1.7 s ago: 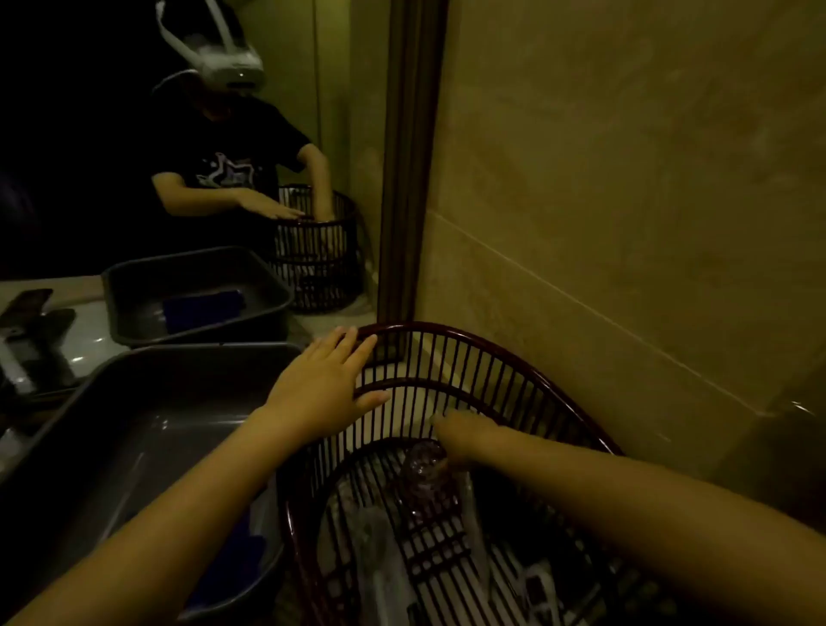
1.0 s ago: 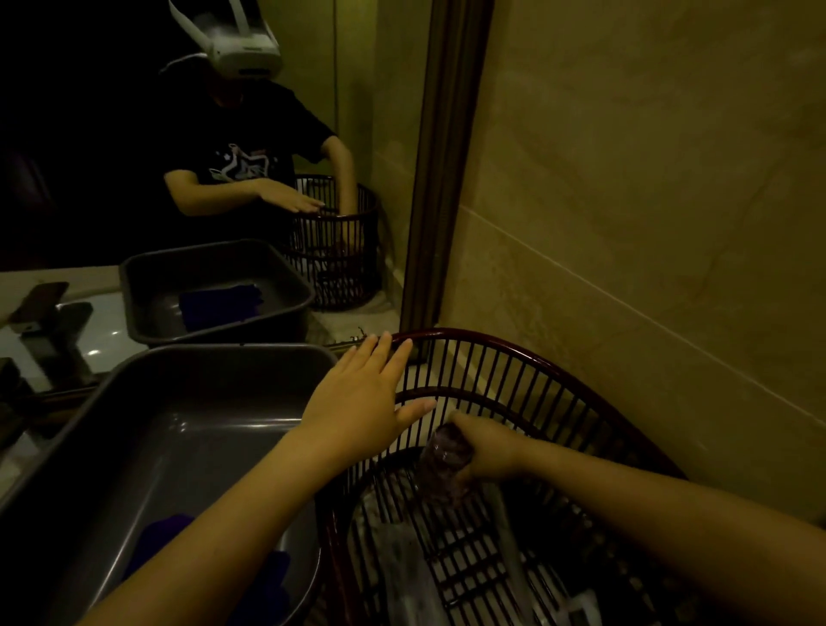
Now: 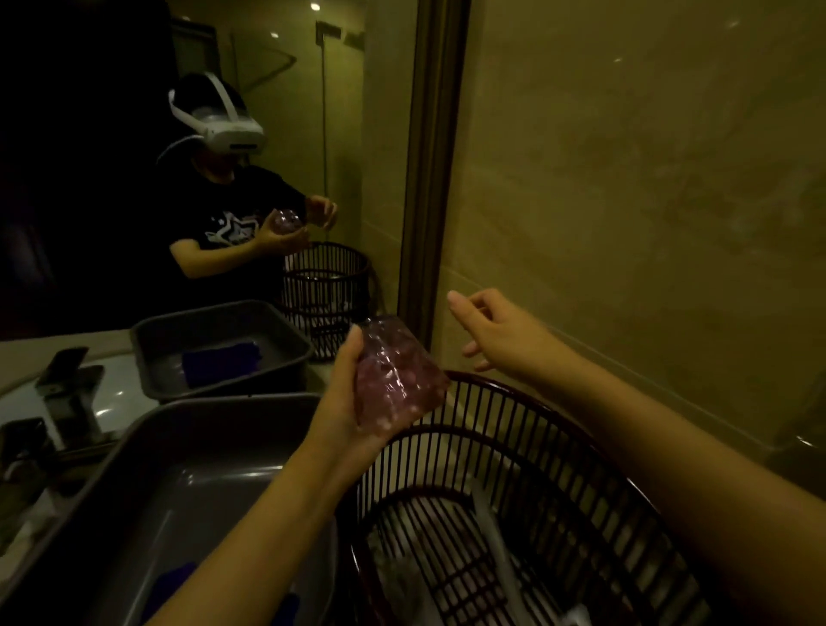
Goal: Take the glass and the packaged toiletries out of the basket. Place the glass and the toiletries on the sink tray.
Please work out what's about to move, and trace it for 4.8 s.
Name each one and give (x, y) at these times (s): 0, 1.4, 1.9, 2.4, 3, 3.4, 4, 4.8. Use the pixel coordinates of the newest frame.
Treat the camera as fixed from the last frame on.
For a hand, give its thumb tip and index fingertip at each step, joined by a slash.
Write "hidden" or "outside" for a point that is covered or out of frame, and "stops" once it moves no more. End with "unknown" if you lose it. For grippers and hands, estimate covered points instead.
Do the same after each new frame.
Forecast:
purple textured glass: (395, 377) (386, 388) (433, 420) (457, 469) (442, 444) (381, 373) (158, 399) hidden
long wrapped comb packet: (497, 549) (497, 549) (497, 549) (526, 617) (500, 537) (468, 421) (253, 398) hidden
small white sachet with black label: outside outside outside outside outside (447, 386) (183, 349) hidden
left hand: (363, 330)/(403, 335) (362, 349)/(407, 359) (421, 363)/(454, 384) (455, 405)/(479, 433) (432, 385)/(455, 405) (372, 318)/(405, 333) (134, 354)/(168, 334) unknown
right hand: (445, 292)/(449, 310) (497, 549)/(497, 506) (541, 608)/(540, 571) outside (513, 574)/(523, 541) (469, 379)/(461, 364) (212, 329)/(221, 307) unknown

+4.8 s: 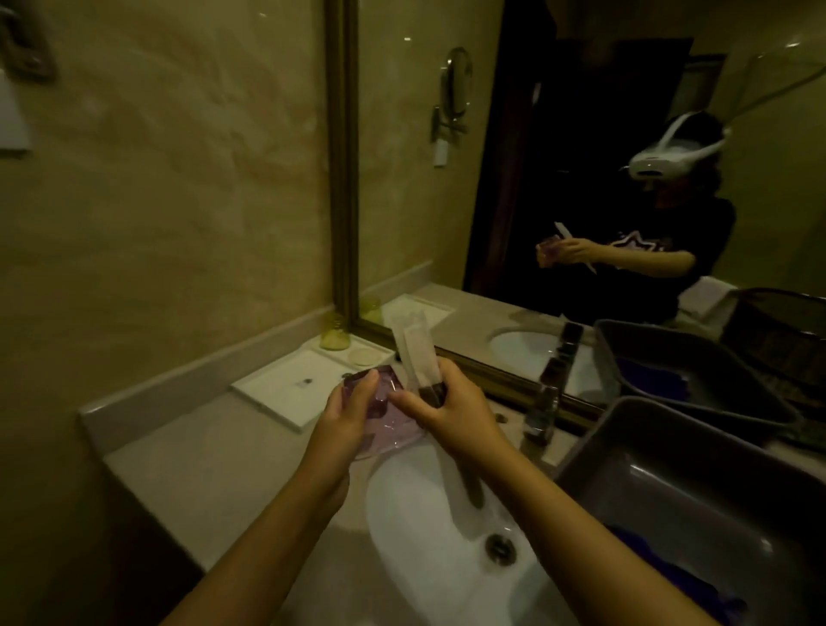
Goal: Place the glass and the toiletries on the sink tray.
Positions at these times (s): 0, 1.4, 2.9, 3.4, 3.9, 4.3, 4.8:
purple textured glass: (383, 413) (359, 338) (365, 346) stops
long wrapped comb packet: (436, 403) (379, 346) (342, 366) (336, 364) (350, 372) (348, 384) (339, 385)
small white sachet with black label: hidden hidden (312, 348) (304, 358) (309, 367) (316, 387) (318, 391)
left hand: (374, 372)/(375, 369) (362, 340)/(365, 325) (315, 361)/(320, 366) (300, 355)/(313, 373) (294, 372)/(299, 374) (307, 394)/(305, 388) (309, 401)/(315, 391)
right hand: (383, 391)/(405, 362) (363, 346)/(368, 337) (342, 339)/(338, 346) (320, 346)/(322, 355) (334, 366)/(334, 369) (338, 386)/(343, 389) (335, 387)/(342, 387)

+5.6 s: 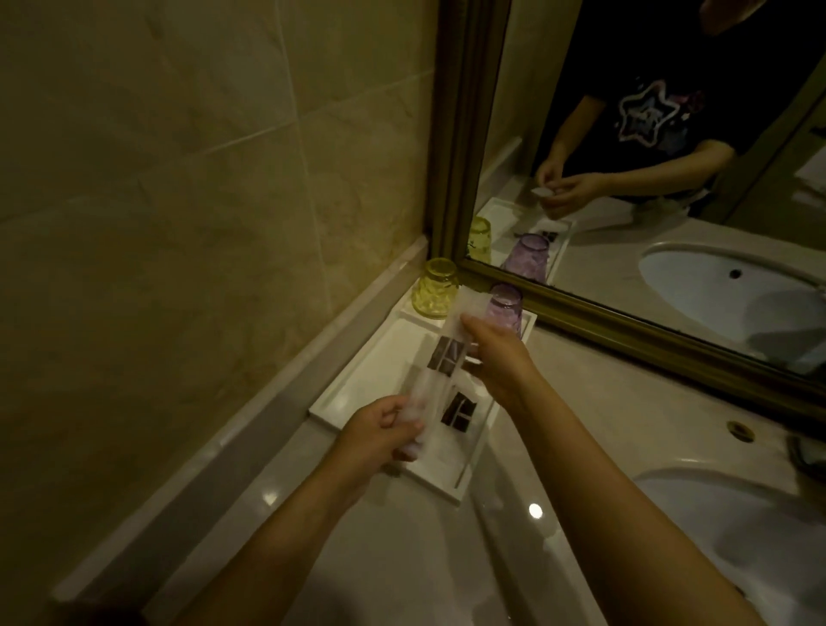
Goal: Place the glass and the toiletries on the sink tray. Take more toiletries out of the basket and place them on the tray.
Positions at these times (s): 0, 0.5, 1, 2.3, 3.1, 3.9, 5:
long wrapped comb packet: (441, 368) (421, 367) (427, 381) (430, 391) stops
left hand: (424, 417)/(426, 404) (376, 406)/(383, 393) (394, 413)/(398, 402) (414, 404)/(424, 381) outside unknown
right hand: (460, 317)/(450, 322) (452, 311)/(456, 322) (466, 330)/(464, 332) (493, 380)/(514, 360) outside unknown

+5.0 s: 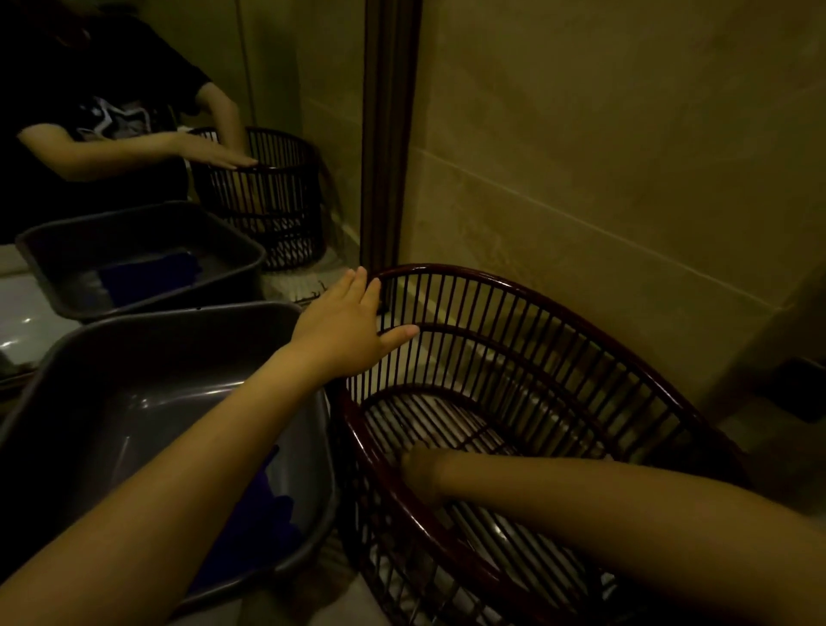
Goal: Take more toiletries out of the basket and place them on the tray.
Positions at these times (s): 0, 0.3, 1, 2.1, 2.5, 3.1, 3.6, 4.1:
pair of wrapped toothbrush packets: (432, 503) (443, 510) (457, 303) hidden hidden hidden hidden hidden
left hand: (414, 326)/(377, 271) (414, 325)/(376, 269) (451, 271)/(441, 249) unknown
right hand: (411, 503)/(405, 464) (407, 480)/(407, 462) (459, 230)/(463, 155) unknown

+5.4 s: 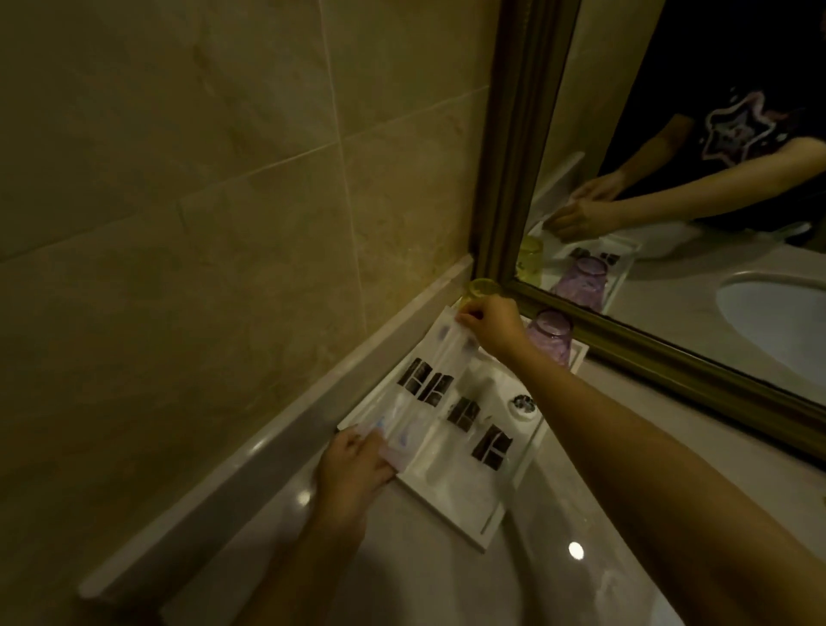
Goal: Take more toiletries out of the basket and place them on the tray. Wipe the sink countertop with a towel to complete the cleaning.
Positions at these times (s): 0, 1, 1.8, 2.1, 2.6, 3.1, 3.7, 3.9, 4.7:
pair of wrapped toothbrush packets: (423, 383) (421, 400) stops
left hand: (381, 434)/(384, 429) (368, 424)/(367, 405) (393, 423)/(391, 399) (410, 400)/(407, 376) (500, 457)/(499, 396) outside unknown
right hand: (459, 315)/(456, 319) (456, 343)/(456, 342) (448, 347)/(450, 328) (464, 366)/(477, 337) (546, 485)/(585, 422) outside unknown

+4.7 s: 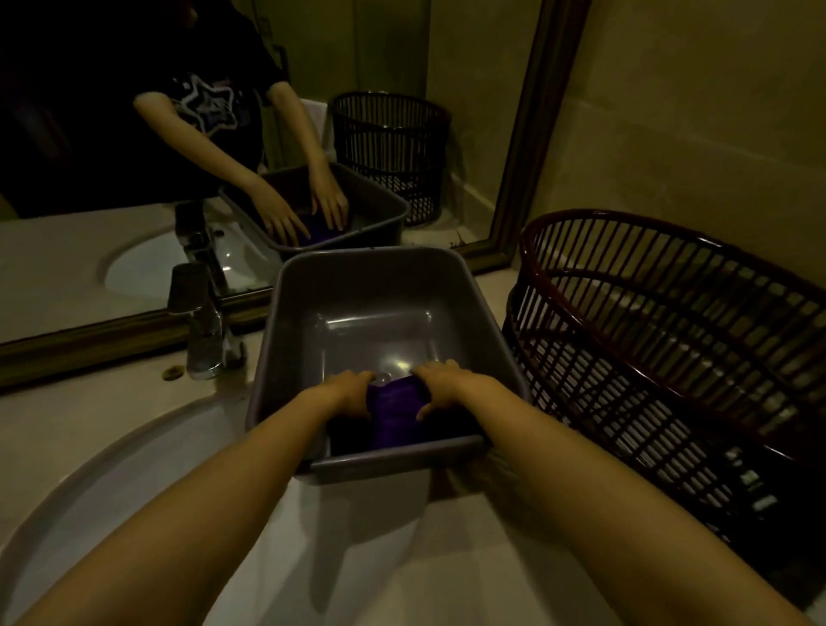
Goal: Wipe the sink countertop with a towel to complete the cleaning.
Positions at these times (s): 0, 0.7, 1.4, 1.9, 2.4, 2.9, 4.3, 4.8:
purple towel: (394, 413) (393, 413) (342, 358) (143, 425) outside outside outside outside
left hand: (376, 415)/(372, 373) (379, 398)/(394, 387) (310, 340)/(319, 311) (46, 416)/(50, 382) outside outside outside outside
right hand: (417, 415)/(412, 370) (411, 415)/(400, 400) (369, 344)/(356, 327) (164, 402)/(154, 377) outside outside outside outside

